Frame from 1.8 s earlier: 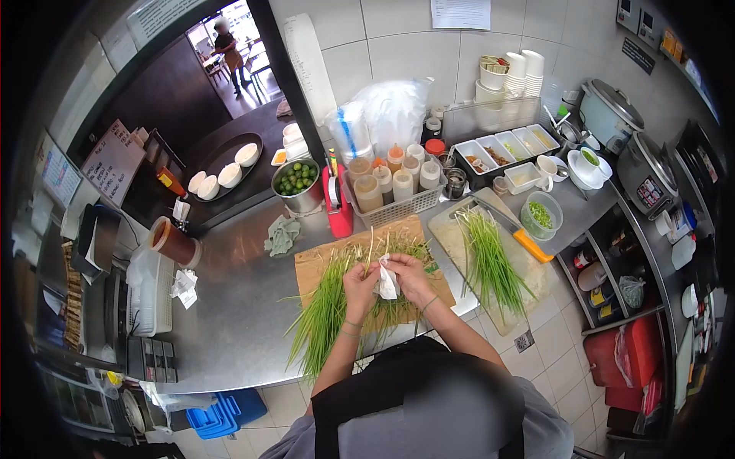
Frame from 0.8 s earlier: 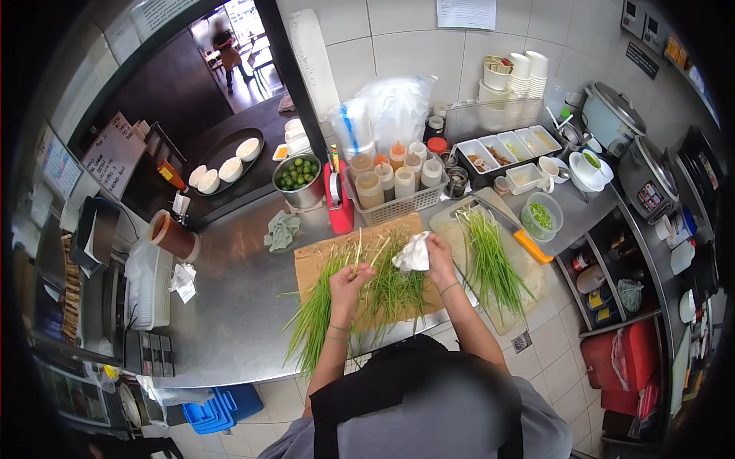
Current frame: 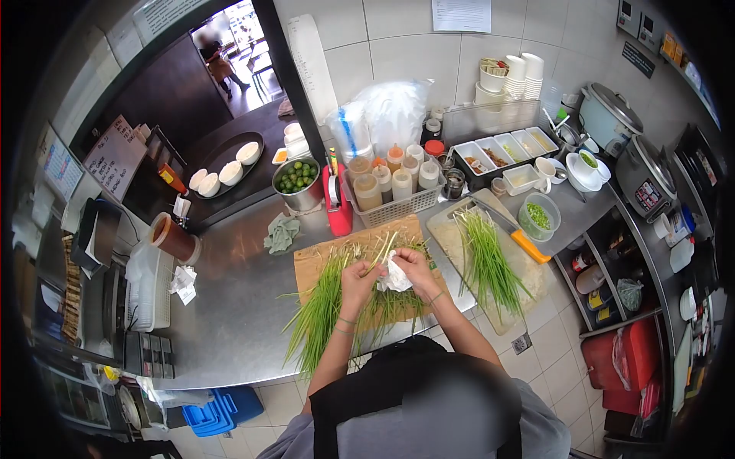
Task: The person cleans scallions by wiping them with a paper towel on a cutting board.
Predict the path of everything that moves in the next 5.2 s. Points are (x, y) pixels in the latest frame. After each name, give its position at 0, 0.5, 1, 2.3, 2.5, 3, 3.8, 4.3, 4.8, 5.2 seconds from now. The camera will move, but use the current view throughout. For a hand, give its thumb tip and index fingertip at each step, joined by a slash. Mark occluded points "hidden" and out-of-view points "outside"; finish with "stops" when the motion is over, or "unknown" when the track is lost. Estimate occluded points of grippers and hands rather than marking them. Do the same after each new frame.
crumpled white paper towel: (395, 274) (413, 243) (386, 275) (392, 266) (394, 260) (389, 271) (390, 264) (398, 253) (389, 275) (384, 273)
small bunch of scallions: (371, 270) (362, 277) (370, 268) (366, 271) (363, 271) (373, 267) (369, 275) (369, 277) (369, 264) (359, 244)
left hand: (381, 267)/(381, 269) (367, 274)/(369, 278) (377, 267)/(378, 272) (371, 268)/(373, 271) (366, 270)/(367, 274) (379, 268)/(380, 271) (376, 275)/(377, 279) (374, 276)/(375, 280) (372, 263)/(371, 264) (375, 242)/(375, 241)
right hand: (392, 256)/(390, 258) (424, 228)/(420, 225) (386, 260)/(387, 255) (396, 251)/(396, 248) (405, 246)/(403, 242) (393, 258)/(391, 251) (395, 253)/(391, 244) (409, 241)/(403, 231) (385, 259)/(382, 257) (375, 257)/(373, 255)

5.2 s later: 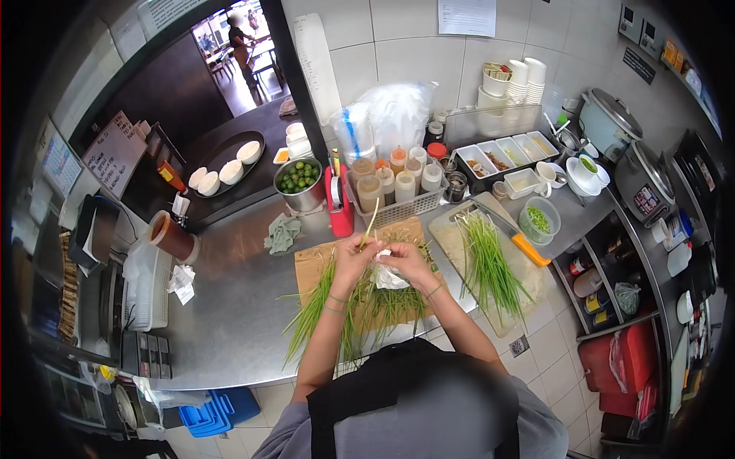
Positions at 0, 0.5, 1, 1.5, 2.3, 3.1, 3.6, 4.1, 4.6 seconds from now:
crumpled white paper towel: (388, 275) (390, 290) (386, 266) (378, 276) (381, 285) (385, 280) (386, 280) (394, 267) (387, 291)
small bunch of scallions: (363, 246) (321, 226) (357, 248) (364, 248) (346, 247) (346, 251) (320, 246) (299, 241) (312, 232)
left hand: (380, 243)/(379, 243) (321, 218)/(322, 224) (353, 235)/(347, 239) (366, 241)/(358, 244) (336, 234)/(334, 241) (328, 239)/(341, 232) (289, 228)/(298, 227) (261, 228)/(269, 225) (280, 214)/(290, 212)
right hand: (379, 259)/(377, 257) (380, 281)/(379, 279) (389, 253)/(388, 248) (382, 262)/(382, 261) (378, 280)/(378, 275) (381, 273)/(380, 269) (383, 277)/(382, 273) (400, 257)/(398, 254) (366, 280)/(364, 274)

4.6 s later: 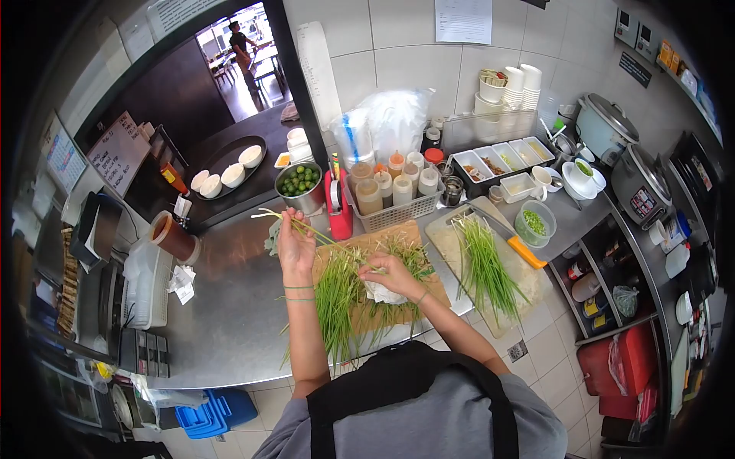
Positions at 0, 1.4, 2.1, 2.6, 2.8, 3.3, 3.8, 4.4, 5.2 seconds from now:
crumpled white paper towel: (384, 289) (398, 265) (392, 266) (391, 254) (389, 249) (397, 260) (407, 260) (380, 263) (396, 259)
few long scallion stalks: hidden hidden hidden hidden hidden hidden (314, 302) (346, 271) (365, 285)
left hand: (281, 213)/(291, 211) (449, 227)/(435, 192) (379, 264)/(380, 259) (375, 276)/(376, 264) (395, 270)/(378, 249) (385, 271)/(384, 261) (323, 275)/(320, 273) (363, 265)/(363, 264) (376, 280)/(376, 280)
right hand: (363, 279)/(362, 272) (400, 247)/(399, 240) (402, 264)/(397, 255) (409, 241)/(408, 241) (405, 240)/(401, 238) (408, 260)/(407, 242) (414, 260)/(410, 252) (392, 269)/(389, 259) (399, 257)/(401, 252)

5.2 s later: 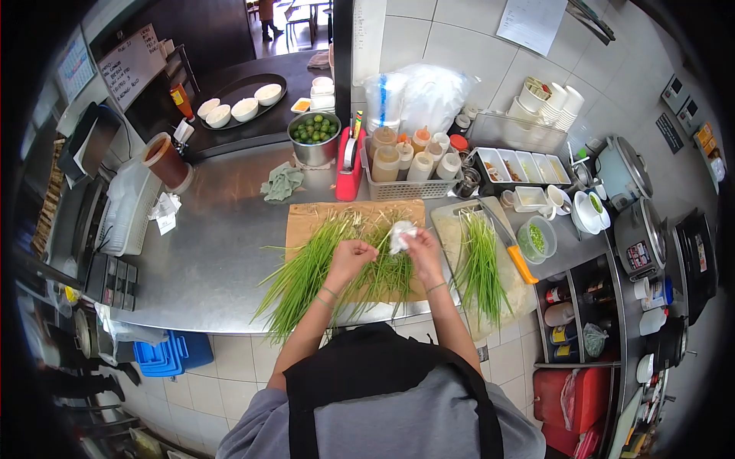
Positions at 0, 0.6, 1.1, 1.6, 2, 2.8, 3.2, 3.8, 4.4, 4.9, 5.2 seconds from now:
crumpled white paper towel: (401, 236) (408, 233) (418, 231) (396, 244) (414, 241) (411, 230) (397, 240) (400, 245) (407, 238) (386, 259) (396, 263)
few long scallion stalks: (362, 256) (370, 260) (375, 254) (373, 252) (372, 254) (366, 257) (354, 250) (368, 255) (357, 252) (361, 249) (306, 230)
left hand: (374, 252)/(374, 253) (378, 256)/(378, 256) (381, 252)/(378, 252) (387, 251)/(388, 252) (384, 250)/(386, 248) (369, 250)/(373, 253) (366, 247)/(365, 247) (373, 254)/(374, 254) (366, 243)/(369, 243) (364, 236)/(366, 236) (296, 213)/(298, 212)
right hand: (404, 236)/(408, 230) (410, 230)/(411, 226) (417, 226)/(417, 223) (398, 241)/(397, 237) (409, 236)/(410, 232) (406, 217)/(408, 215) (390, 235)/(392, 233) (395, 233)/(394, 237) (399, 237)/(402, 234) (372, 262)/(374, 257) (387, 266)/(392, 261)

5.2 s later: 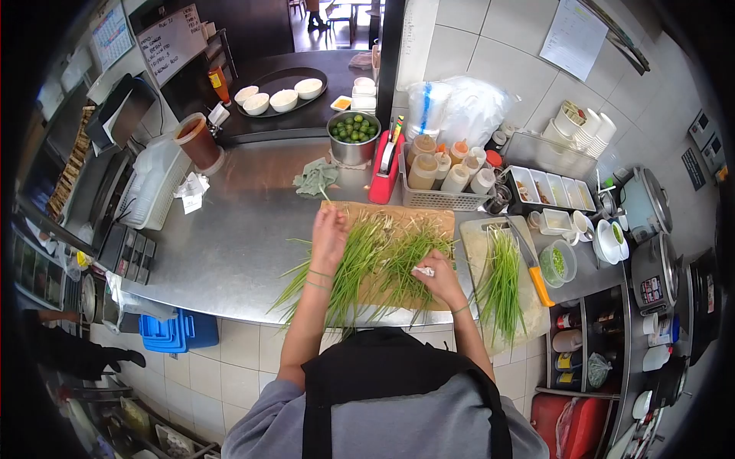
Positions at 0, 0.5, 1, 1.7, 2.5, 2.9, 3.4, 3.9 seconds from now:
crumpled white paper towel: (424, 271) (430, 264) (426, 255) (445, 243) (414, 261) (415, 259) (422, 249) (437, 242)
few long scallion stalks: (339, 227) (338, 240) (350, 228) (371, 255) (393, 252) (395, 252) (392, 253) (378, 254)
left hand: (331, 209)/(333, 209) (350, 229)/(348, 228) (366, 228)/(364, 225) (383, 257)/(382, 256) (398, 249)/(399, 253) (397, 248)/(400, 253) (396, 251)/(398, 254) (385, 249)/(388, 254)
right hand: (415, 273)/(420, 268) (420, 261)/(423, 258) (420, 250)/(420, 241) (440, 234)/(441, 233) (407, 249)/(408, 248) (408, 248)/(408, 245) (417, 240)/(421, 238) (433, 233)/(435, 229)

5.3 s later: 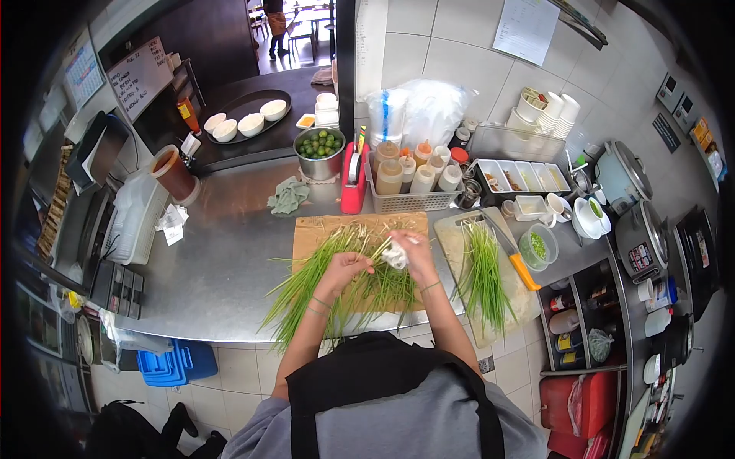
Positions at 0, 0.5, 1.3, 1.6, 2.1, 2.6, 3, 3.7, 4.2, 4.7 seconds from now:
crumpled white paper towel: (395, 254) (389, 245) (386, 253) (385, 256) (402, 272) (377, 245) (377, 263) (383, 268) (387, 274) (390, 266)
few long scallion stalks: (366, 263) (357, 247) (373, 250) (374, 249) (327, 230) (361, 237) (351, 234) (345, 228) (337, 224) (334, 223)
left hand: (371, 262)/(372, 266) (363, 245)/(363, 242) (376, 247)/(378, 247) (375, 245)/(377, 247) (328, 220)/(328, 223) (364, 233)/(365, 233) (344, 221)/(345, 224) (325, 209)/(326, 210) (317, 204)/(317, 204) (308, 205)/(308, 206)
right hand: (394, 234)/(390, 236) (389, 243)/(392, 235) (379, 254)/(385, 249) (379, 256)/(385, 250) (401, 271)/(401, 266) (368, 249)/(375, 240) (373, 263)/(379, 255) (383, 260)/(382, 258) (380, 269)/(379, 266) (386, 256)/(387, 255)

